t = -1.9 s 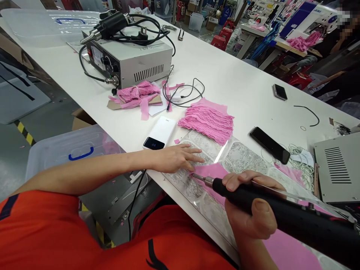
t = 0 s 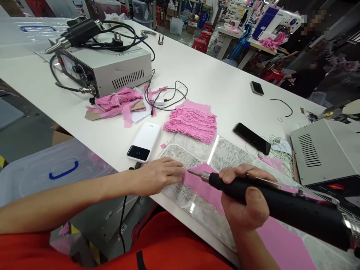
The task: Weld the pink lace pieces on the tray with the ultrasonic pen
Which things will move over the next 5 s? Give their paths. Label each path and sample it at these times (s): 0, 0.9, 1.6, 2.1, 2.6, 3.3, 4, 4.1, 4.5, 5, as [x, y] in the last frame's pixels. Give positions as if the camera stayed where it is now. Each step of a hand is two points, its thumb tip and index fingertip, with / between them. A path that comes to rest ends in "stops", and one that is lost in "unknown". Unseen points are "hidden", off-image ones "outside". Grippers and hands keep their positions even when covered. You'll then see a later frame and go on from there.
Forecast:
black ultrasonic welding pen: [276, 204] [328, 203] [310, 193] [291, 183] outside outside outside outside outside outside
left hand: [171, 179]/[183, 181] [201, 187]/[214, 183] [206, 191]/[218, 186] [208, 193]/[218, 187] [208, 193]/[220, 188] [232, 211]/[239, 199] stops
right hand: [250, 185]/[253, 177] [296, 180]/[301, 175] [277, 173]/[282, 167] [264, 167]/[270, 164] [333, 185]/[335, 180] outside [357, 225]/outside [352, 222]/[356, 213] [354, 222]/[358, 215] [342, 215]/[348, 213]

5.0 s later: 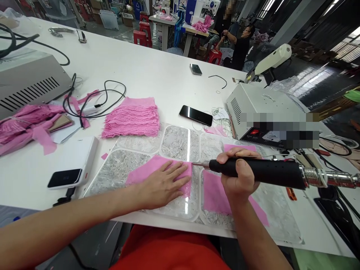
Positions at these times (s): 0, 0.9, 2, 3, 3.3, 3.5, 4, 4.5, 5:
black ultrasonic welding pen: [260, 170] [271, 181] [270, 191] [235, 163] [230, 161] [217, 157] [209, 156] [184, 155] [184, 156]
left hand: [184, 193]/[190, 178] [183, 216]/[193, 201] [183, 220]/[193, 203] [152, 184]/[156, 168] [152, 185]/[155, 170] [149, 189]/[153, 174] [142, 196]/[146, 181] [134, 199]/[138, 184] [133, 200]/[137, 184]
right hand: [236, 161]/[239, 157] [251, 175]/[248, 166] [250, 186]/[246, 179] [216, 155]/[217, 153] [212, 153]/[212, 148] [199, 150]/[201, 146] [193, 149]/[194, 145] [168, 149]/[170, 146] [170, 151]/[171, 146]

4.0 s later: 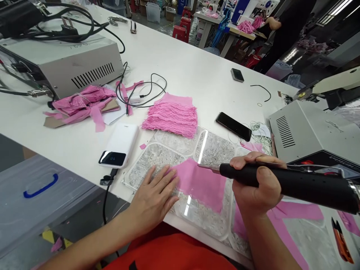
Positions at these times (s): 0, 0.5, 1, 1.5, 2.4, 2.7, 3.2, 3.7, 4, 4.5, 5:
black ultrasonic welding pen: [284, 182] [252, 173] [252, 174] [249, 175] [232, 181] [226, 182] [282, 189] outside outside outside outside
left hand: [175, 194]/[180, 180] [166, 195]/[172, 180] [166, 195]/[172, 181] [166, 197]/[171, 182] [164, 202]/[170, 186] [163, 201]/[170, 186] [166, 200]/[177, 184] [242, 206]/[244, 200] [267, 227]/[263, 221] [250, 231]/[251, 217] [250, 227]/[250, 209]
right hand: [257, 167]/[258, 162] [228, 160]/[231, 156] [229, 162]/[232, 158] [227, 163]/[229, 159] [208, 169]/[210, 164] [202, 170]/[205, 165] [252, 172]/[249, 163] outside outside outside outside

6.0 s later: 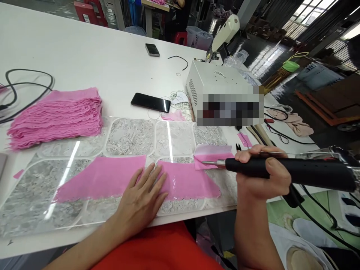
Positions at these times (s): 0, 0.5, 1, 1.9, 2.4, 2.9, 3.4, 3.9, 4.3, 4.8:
black ultrasonic welding pen: [287, 170] [274, 150] [284, 163] [212, 163] [210, 161] [209, 160] [215, 167] [214, 168] [212, 169] [219, 171]
folded pink and white fabric piece: [213, 157] [211, 143] [208, 139] stops
left hand: [164, 190]/[167, 175] [164, 189]/[167, 175] [163, 189]/[167, 175] [166, 196]/[166, 178] [166, 195]/[166, 178] [167, 195]/[166, 178] [158, 221]/[162, 205] [162, 225]/[165, 205] [162, 227]/[165, 205] [159, 231]/[163, 209]
right hand: [268, 163]/[265, 154] [256, 139]/[255, 138] [260, 156]/[260, 146] [193, 156]/[193, 148] [191, 155]/[192, 147] [189, 154]/[190, 150] [198, 164]/[196, 155] [197, 166]/[194, 156] [193, 166]/[191, 158] [201, 174]/[197, 163]

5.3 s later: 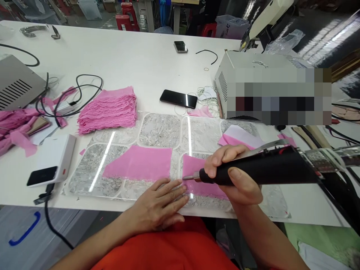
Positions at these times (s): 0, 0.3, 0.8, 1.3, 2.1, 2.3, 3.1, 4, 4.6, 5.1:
black ultrasonic welding pen: [262, 168] [325, 170] [293, 166] [288, 162] [329, 170] [359, 182] outside outside outside outside
left hand: [184, 218]/[189, 198] [183, 205]/[190, 194] [188, 179]/[192, 167] [188, 179]/[192, 167] [188, 179]/[193, 166] [189, 179]/[194, 166] [188, 178]/[195, 166] [186, 179]/[196, 165] unknown
right hand: [227, 170]/[224, 162] [285, 161]/[278, 153] [260, 154]/[261, 148] [260, 152]/[260, 149] [294, 158]/[294, 153] [317, 166]/[318, 160] [335, 178]/[335, 169] [343, 181]/[339, 175] outside/[358, 190] outside

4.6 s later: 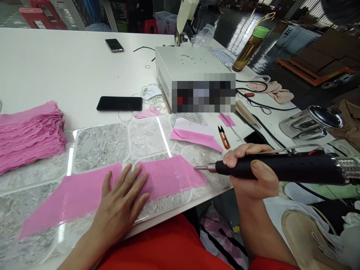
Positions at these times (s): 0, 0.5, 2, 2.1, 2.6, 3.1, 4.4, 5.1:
black ultrasonic welding pen: [278, 168] [286, 169] [285, 183] [282, 181] [272, 180] [232, 161] stops
pink lace piece: [168, 176] [168, 176] [168, 176] [168, 176] [166, 175] [147, 172] [90, 200] [83, 202]
right hand: [253, 162]/[250, 155] [263, 163]/[257, 157] [288, 186]/[287, 177] [286, 184]/[286, 175] [284, 195]/[278, 176] [194, 214]/[194, 200] [116, 187]/[112, 184] [107, 196]/[101, 191]

